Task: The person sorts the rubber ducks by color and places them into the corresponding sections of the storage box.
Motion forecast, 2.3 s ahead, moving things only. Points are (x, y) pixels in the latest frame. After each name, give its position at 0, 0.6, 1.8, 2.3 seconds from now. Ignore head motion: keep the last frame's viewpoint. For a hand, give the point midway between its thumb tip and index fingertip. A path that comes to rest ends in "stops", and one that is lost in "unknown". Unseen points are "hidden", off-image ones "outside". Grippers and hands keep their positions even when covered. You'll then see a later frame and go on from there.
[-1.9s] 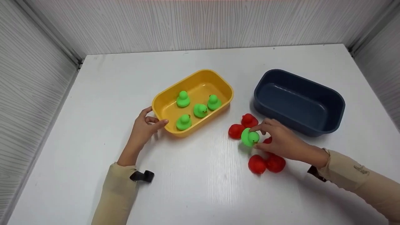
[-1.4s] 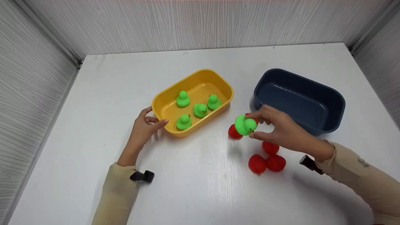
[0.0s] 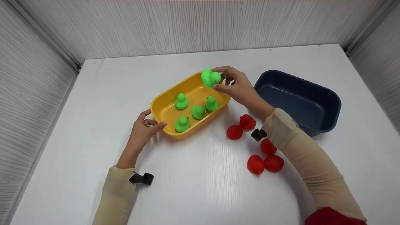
green rubber duck: (211, 77) (201, 83) (196, 101) (196, 101)
right hand: (210, 77) (199, 81) (199, 88) (221, 69)

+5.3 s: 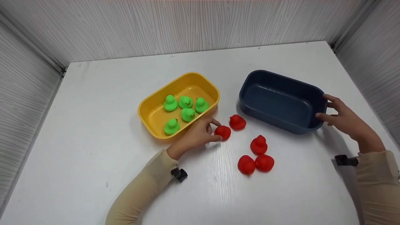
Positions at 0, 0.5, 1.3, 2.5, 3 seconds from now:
red rubber duck: (223, 133) (226, 131) (239, 105) (265, 94) (265, 101)
left hand: (219, 129) (221, 128) (233, 103) (261, 89) (261, 95)

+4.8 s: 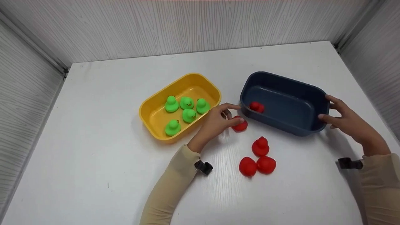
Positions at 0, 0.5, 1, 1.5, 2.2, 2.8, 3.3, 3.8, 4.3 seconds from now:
red rubber duck: (240, 124) (240, 124) (241, 124) (251, 115) (271, 99) (278, 111) (277, 112) (275, 115) (275, 115)
left hand: (239, 112) (234, 116) (237, 118) (246, 110) (266, 93) (275, 104) (273, 107) (276, 101) (278, 104)

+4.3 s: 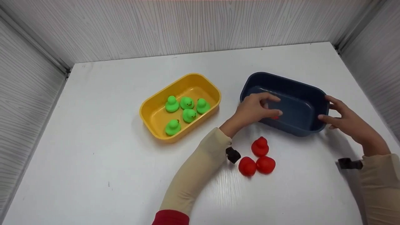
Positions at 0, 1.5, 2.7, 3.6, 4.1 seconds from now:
red rubber duck: (260, 147) (260, 147) (273, 138) (290, 108) (295, 112)
left hand: (277, 104) (260, 136) (269, 132) (287, 103) (291, 107)

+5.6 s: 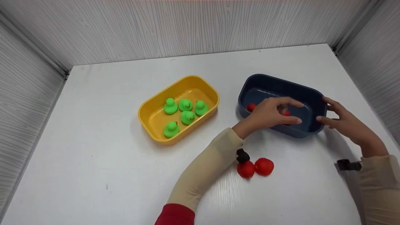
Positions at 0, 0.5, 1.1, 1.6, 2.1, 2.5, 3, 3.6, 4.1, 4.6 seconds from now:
red rubber duck: (264, 166) (264, 166) (264, 166) (264, 167) (265, 167) (269, 162) (267, 121) (261, 93) (262, 91) (258, 94)
left hand: (298, 111) (285, 134) (263, 152) (260, 164) (260, 164) (263, 158) (261, 121) (257, 92) (259, 89) (256, 92)

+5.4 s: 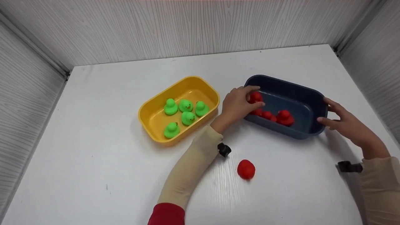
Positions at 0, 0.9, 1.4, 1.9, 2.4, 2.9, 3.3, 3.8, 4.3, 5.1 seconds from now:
red rubber duck: (246, 169) (246, 169) (246, 169) (246, 169) (246, 170) (246, 170) (249, 168) (262, 161) (277, 147) (277, 113)
left hand: (259, 93) (260, 125) (255, 150) (247, 164) (244, 169) (244, 169) (245, 167) (258, 160) (272, 146) (276, 109)

